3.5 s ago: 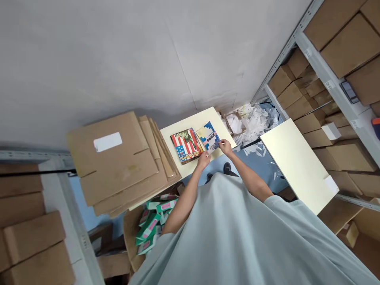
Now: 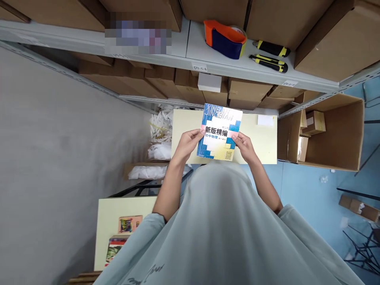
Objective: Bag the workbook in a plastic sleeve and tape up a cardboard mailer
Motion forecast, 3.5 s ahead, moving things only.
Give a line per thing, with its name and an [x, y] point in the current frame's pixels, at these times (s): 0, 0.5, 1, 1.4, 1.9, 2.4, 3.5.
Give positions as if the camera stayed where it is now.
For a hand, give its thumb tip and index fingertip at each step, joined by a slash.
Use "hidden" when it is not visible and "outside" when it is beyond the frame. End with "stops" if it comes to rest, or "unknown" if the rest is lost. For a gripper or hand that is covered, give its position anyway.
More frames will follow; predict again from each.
blue and white workbook: [219, 132] [227, 128] [228, 134] [219, 129] [212, 132] [214, 136] [213, 132]
left hand: [208, 130]/[208, 131] [229, 146]/[226, 138] [228, 146]/[224, 137] [206, 129]/[211, 132] [206, 134]/[206, 133] [202, 136]/[199, 135] [191, 133]/[198, 139]
right hand: [232, 135]/[226, 133] [223, 129]/[220, 130] unknown

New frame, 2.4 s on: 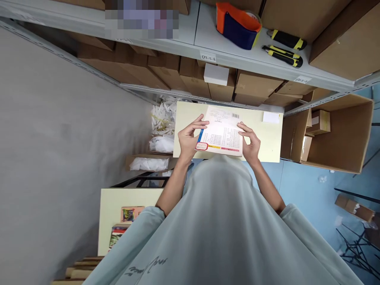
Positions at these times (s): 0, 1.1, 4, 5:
blue and white workbook: [221, 131] [219, 127] [186, 119] [186, 119]
translucent white plastic sleeve: hidden hidden [142, 146] [152, 153]
left hand: [209, 131]/[205, 129] [197, 127]/[203, 134] [158, 149]/[158, 149] [138, 145]/[148, 146]
right hand: [239, 135]/[238, 135] [241, 124]/[232, 134] [152, 144]/[155, 143] [158, 143]/[165, 145]

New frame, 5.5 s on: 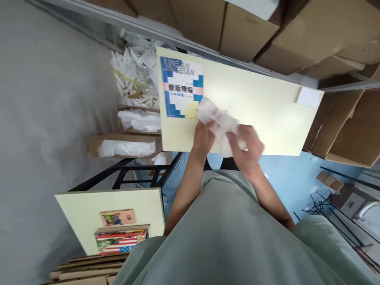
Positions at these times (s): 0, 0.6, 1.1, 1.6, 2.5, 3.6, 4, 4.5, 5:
blue and white workbook: [182, 89] [182, 89] [182, 89] [182, 89] [182, 89] [182, 89] [182, 89] [184, 89] [218, 100]
translucent white plastic sleeve: [220, 125] [252, 121] [253, 122] [250, 123] [258, 122] [259, 126] [256, 127] [265, 128] [265, 128]
right hand: [225, 135]/[222, 133] [286, 121]/[278, 123] [306, 126]/[302, 126] [294, 134]/[301, 129] [246, 132]/[240, 131] [256, 123]/[257, 115] [251, 137]/[250, 126] [192, 114]/[192, 105] [232, 120]/[231, 109]

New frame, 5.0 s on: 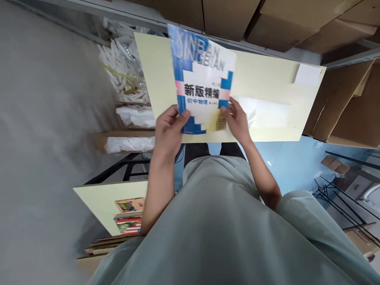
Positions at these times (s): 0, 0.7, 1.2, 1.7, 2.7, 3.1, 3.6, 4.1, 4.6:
blue and white workbook: [202, 85] [229, 114] [236, 112] [264, 111] [259, 109] [282, 110] [274, 110] [244, 115] [195, 105]
translucent white plastic sleeve: [258, 113] [258, 113] [263, 114] [270, 114] [267, 111] [289, 113] [282, 108] [252, 111] [201, 102]
left hand: [190, 109]/[190, 110] [221, 124]/[213, 123] [232, 125]/[227, 124] [269, 132]/[270, 125] [262, 117]/[257, 118] [291, 115]/[289, 119] [266, 111]/[260, 108] [243, 112]/[236, 114] [181, 106]/[178, 106]
right hand: [220, 107]/[220, 96] [241, 125]/[239, 116] [241, 124]/[239, 117] [274, 112]/[269, 121] [253, 118]/[256, 112] [291, 111]/[280, 109] unknown

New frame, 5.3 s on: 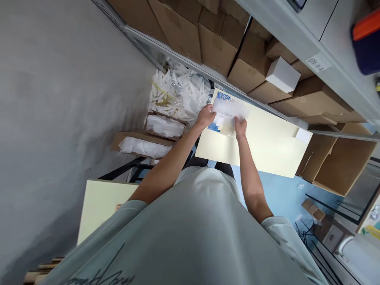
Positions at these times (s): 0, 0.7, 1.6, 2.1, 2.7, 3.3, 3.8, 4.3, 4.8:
cardboard mailer box with white label: outside outside outside outside outside outside [206, 174] [285, 153] [286, 153]
left hand: [214, 115]/[215, 108] [193, 181]/[189, 183] outside outside outside outside [185, 246]/[179, 247] [245, 168]/[242, 164] [262, 143]/[257, 130]
right hand: [235, 116]/[236, 117] [245, 162]/[241, 147] outside outside outside outside [278, 187]/[283, 170] [311, 184]/[312, 178] [312, 179]/[311, 172]

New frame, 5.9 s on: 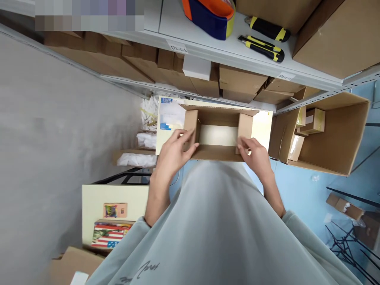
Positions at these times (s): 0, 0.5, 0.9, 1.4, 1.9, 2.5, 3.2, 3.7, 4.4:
cardboard mailer box with white label: [218, 133] [216, 132] [215, 137] [214, 133] [214, 134] [207, 142] stops
orange and blue tape dispenser: [208, 16] [208, 16] [208, 16] [208, 16] [208, 16] [204, 1] [214, 105] [217, 123] [212, 139]
left hand: [196, 145]/[197, 132] [199, 121]/[194, 109] [203, 127]/[201, 126] [207, 132]/[195, 109] [207, 128]/[196, 109] [198, 36]/[199, 6] [192, 129]/[198, 125] [200, 144]/[203, 138] [191, 137]/[187, 133]
right hand: [240, 146]/[239, 140] [259, 128]/[251, 129] [250, 125]/[251, 127] [243, 124]/[249, 112] [244, 125]/[252, 114] [211, 27]/[212, 10] [204, 129]/[211, 119] [200, 142]/[199, 130] [213, 156]/[219, 150]

